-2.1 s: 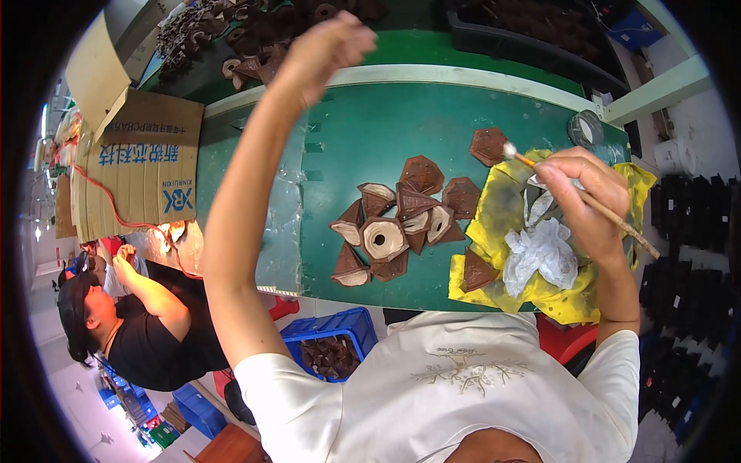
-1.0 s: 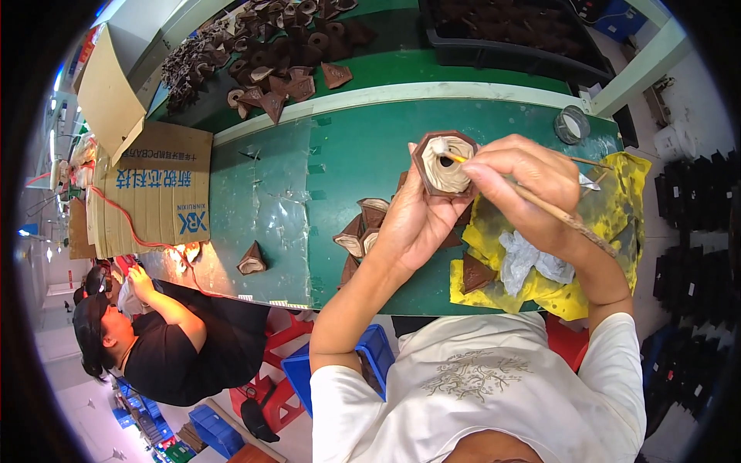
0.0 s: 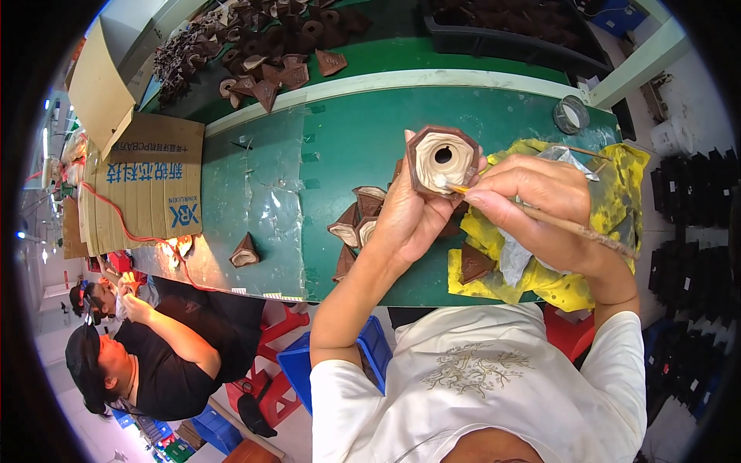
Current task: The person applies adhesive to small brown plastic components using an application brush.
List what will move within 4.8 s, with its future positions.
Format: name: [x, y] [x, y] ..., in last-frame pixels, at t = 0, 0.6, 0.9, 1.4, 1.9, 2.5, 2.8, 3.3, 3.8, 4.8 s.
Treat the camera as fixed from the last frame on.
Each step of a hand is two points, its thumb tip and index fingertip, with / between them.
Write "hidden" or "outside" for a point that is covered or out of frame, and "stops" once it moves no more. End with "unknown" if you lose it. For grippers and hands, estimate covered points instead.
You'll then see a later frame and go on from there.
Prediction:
wooden-handled application brush: [537, 215] [536, 218] [528, 232] [537, 229] [525, 226] [552, 181] [557, 170] [496, 190] [432, 214] [468, 207]
brown plastic cone: [443, 161] [442, 173] [440, 170] [437, 167] [431, 163] [366, 69] [261, 79] hidden hidden hidden
brown plastic cone: hidden hidden [256, 221] [256, 221] [256, 221] [256, 221] [256, 221] [251, 196] [330, 186] [358, 181]
left hand: [401, 135]/[454, 137] [414, 139]/[461, 148] [410, 134]/[455, 141] [406, 130]/[452, 137] [404, 126]/[446, 133] [347, 60]/[373, 63] [231, 57]/[261, 59] [272, 179]/[270, 169] [328, 173]/[343, 141] [345, 169]/[367, 147]
right hand: [478, 206]/[480, 193] [474, 208]/[474, 199] [466, 216]/[470, 204] [477, 215]/[476, 204] [465, 212]/[469, 200] [509, 168]/[510, 163] [520, 155]/[523, 154] [453, 185]/[452, 181] [378, 206]/[372, 193] [408, 186]/[413, 177]

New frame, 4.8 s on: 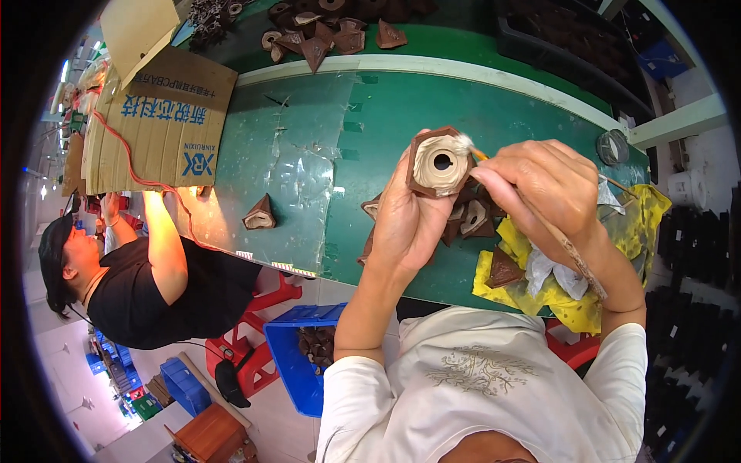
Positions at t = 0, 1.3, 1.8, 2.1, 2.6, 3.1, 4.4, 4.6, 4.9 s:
wooden-handled application brush: [538, 215] [545, 201] [558, 188] [565, 168] [538, 194] [500, 226] [504, 240] [512, 247] [519, 233]
brown plastic cone: [440, 162] [451, 159] [278, 35] hidden hidden hidden hidden hidden hidden
brown plastic cone: [259, 214] [259, 214] [259, 214] [259, 214] [271, 215] [393, 189] [431, 186] [423, 192] [427, 194]
left hand: [405, 147]/[432, 130] [411, 146]/[442, 129] [251, 25]/[284, 20] [260, 143]/[245, 144] [281, 208]/[278, 208] [358, 168]/[399, 146] [397, 167]/[437, 159] [402, 169]/[440, 159] [406, 169]/[439, 163]
right hand: [480, 180]/[492, 172] [485, 180]/[487, 165] [509, 169]/[509, 165] [528, 151]/[529, 150] [492, 177]/[494, 176] [437, 206]/[441, 192] [445, 227]/[443, 221] [454, 235]/[454, 228] [446, 226]/[445, 213]

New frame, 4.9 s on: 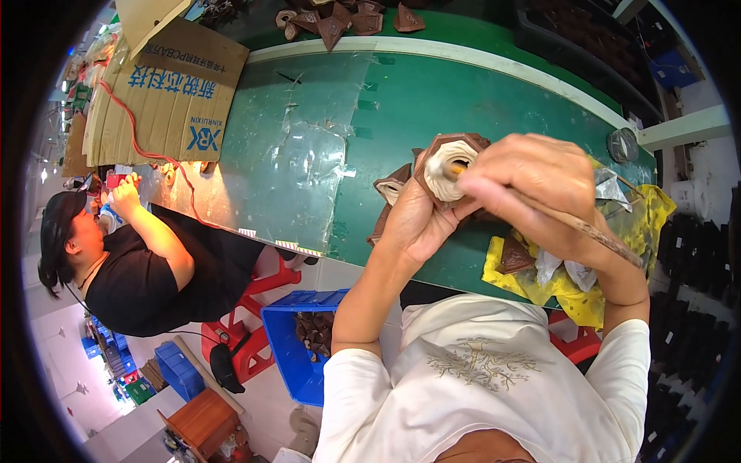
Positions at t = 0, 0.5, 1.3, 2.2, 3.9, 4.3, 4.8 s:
wooden-handled application brush: [546, 211] [554, 198] [539, 218] [610, 186] [602, 194] [606, 183] [601, 207]
brown plastic cone: [475, 152] [475, 152] [475, 152] [475, 152] [491, 131] [490, 135] [485, 140]
left hand: [426, 147]/[459, 143] [431, 143]/[460, 139] [417, 134]/[454, 136] [438, 37]/[439, 39] [457, 106]/[495, 112] [460, 117]/[496, 116] [457, 120]/[494, 120]
right hand: [473, 199]/[474, 186] [472, 200]/[476, 195] [473, 203]/[470, 193] [572, 165]/[572, 165] [552, 159]/[557, 153] [556, 153]/[555, 149] [536, 182]/[539, 177]

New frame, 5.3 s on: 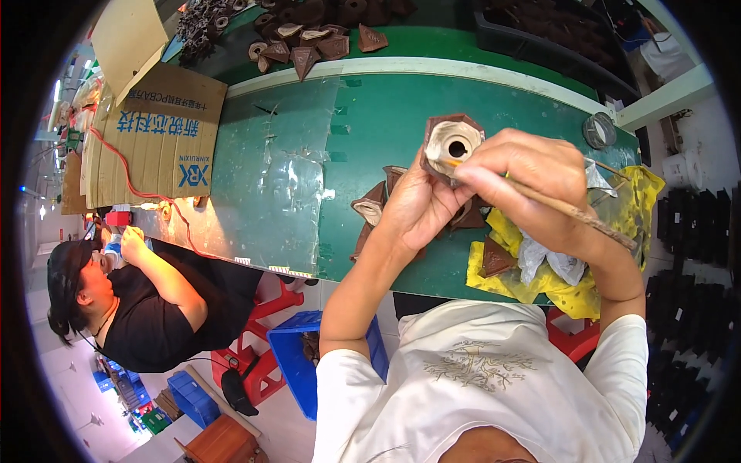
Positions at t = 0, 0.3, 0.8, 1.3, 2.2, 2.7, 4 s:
wooden-handled application brush: [537, 198] [566, 173] [578, 168] [558, 183] [510, 215] [502, 214] [509, 234]
brown plastic cone: [454, 147] [445, 125] hidden hidden hidden hidden hidden
brown plastic cone: [369, 205] [369, 205] [369, 205] [369, 202] [410, 158] [429, 163] [438, 160]
left hand: [421, 134]/[456, 129] [413, 111]/[445, 110] [341, 39]/[356, 37] [377, 211]/[370, 180] [380, 149]/[418, 123] [393, 160]/[429, 136] [400, 155]/[434, 138]
right hand: [473, 179]/[471, 166] [512, 154]/[513, 150] [539, 152]/[539, 153] [515, 169]/[517, 168] [455, 188]/[462, 178] [448, 180]/[455, 174] [452, 214]/[456, 200]

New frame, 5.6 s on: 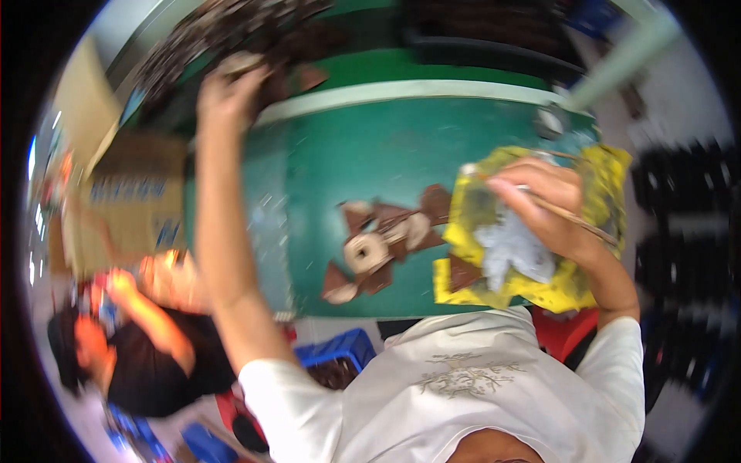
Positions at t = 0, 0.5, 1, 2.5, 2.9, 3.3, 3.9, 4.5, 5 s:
wooden-handled application brush: [544, 205] [638, 208] [631, 215] [626, 201] [590, 139] [565, 128] [590, 139] [602, 260] [619, 258]
brown plastic cone: [366, 251] [366, 251] [366, 251] [366, 251] [366, 251] [366, 251] [366, 251] [366, 251] [389, 242]
left hand: [248, 74]/[244, 69] [539, 140]/[525, 91] [543, 145]/[544, 105] [547, 148]/[539, 106] [550, 155]/[543, 113] [550, 154]/[541, 112] [542, 149]/[531, 96] [358, 198]/[352, 173] [414, 246]/[409, 219]
right hand: [491, 189]/[491, 183] [619, 180]/[612, 184] [616, 192]/[612, 197] [608, 178]/[606, 183] [571, 129]/[575, 135] [551, 126]/[558, 131] [569, 129]/[570, 131] [589, 244]/[590, 245] [604, 240]/[604, 242]

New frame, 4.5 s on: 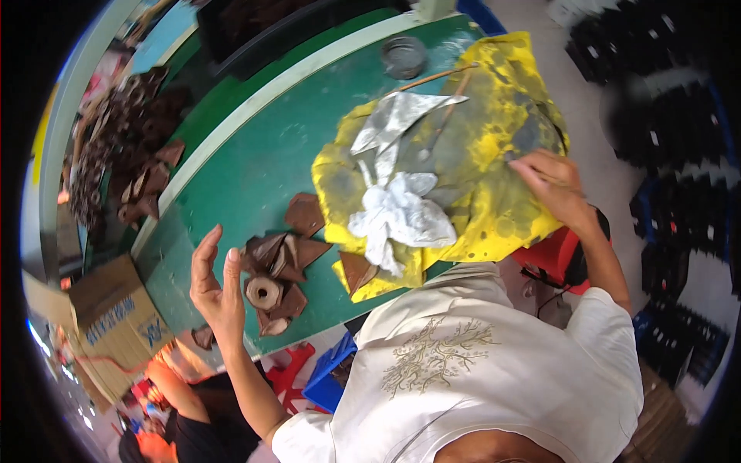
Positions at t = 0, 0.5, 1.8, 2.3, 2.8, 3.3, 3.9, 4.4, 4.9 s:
wooden-handled application brush: [546, 179] [567, 170] [562, 183] [580, 205] [463, 323] [431, 320] [438, 306] [469, 240] [418, 234]
brown plastic cone: [263, 293] [276, 273] [334, 267] [327, 263] [326, 247] [335, 249] [336, 249] [313, 256] [309, 252]
crumpled white tissue: [399, 219] [399, 219] [399, 219] [399, 219] [399, 219] [399, 219] [399, 219] [399, 219] [381, 223]
left hand: [231, 251]/[219, 233] [293, 270]/[271, 252] [298, 281]/[324, 250] [293, 290]/[294, 245] [288, 281]/[303, 232] [297, 289]/[303, 235] [298, 288]/[306, 235] [275, 286]/[295, 239] [275, 284]/[288, 243]
right hand: [520, 166]/[524, 166] [539, 155]/[541, 156] [539, 171]/[538, 175] [545, 183]/[544, 185] [413, 312]/[412, 312] [376, 310]/[378, 307] [387, 296]/[392, 293] [436, 237]/[430, 190] [408, 231]/[387, 214]

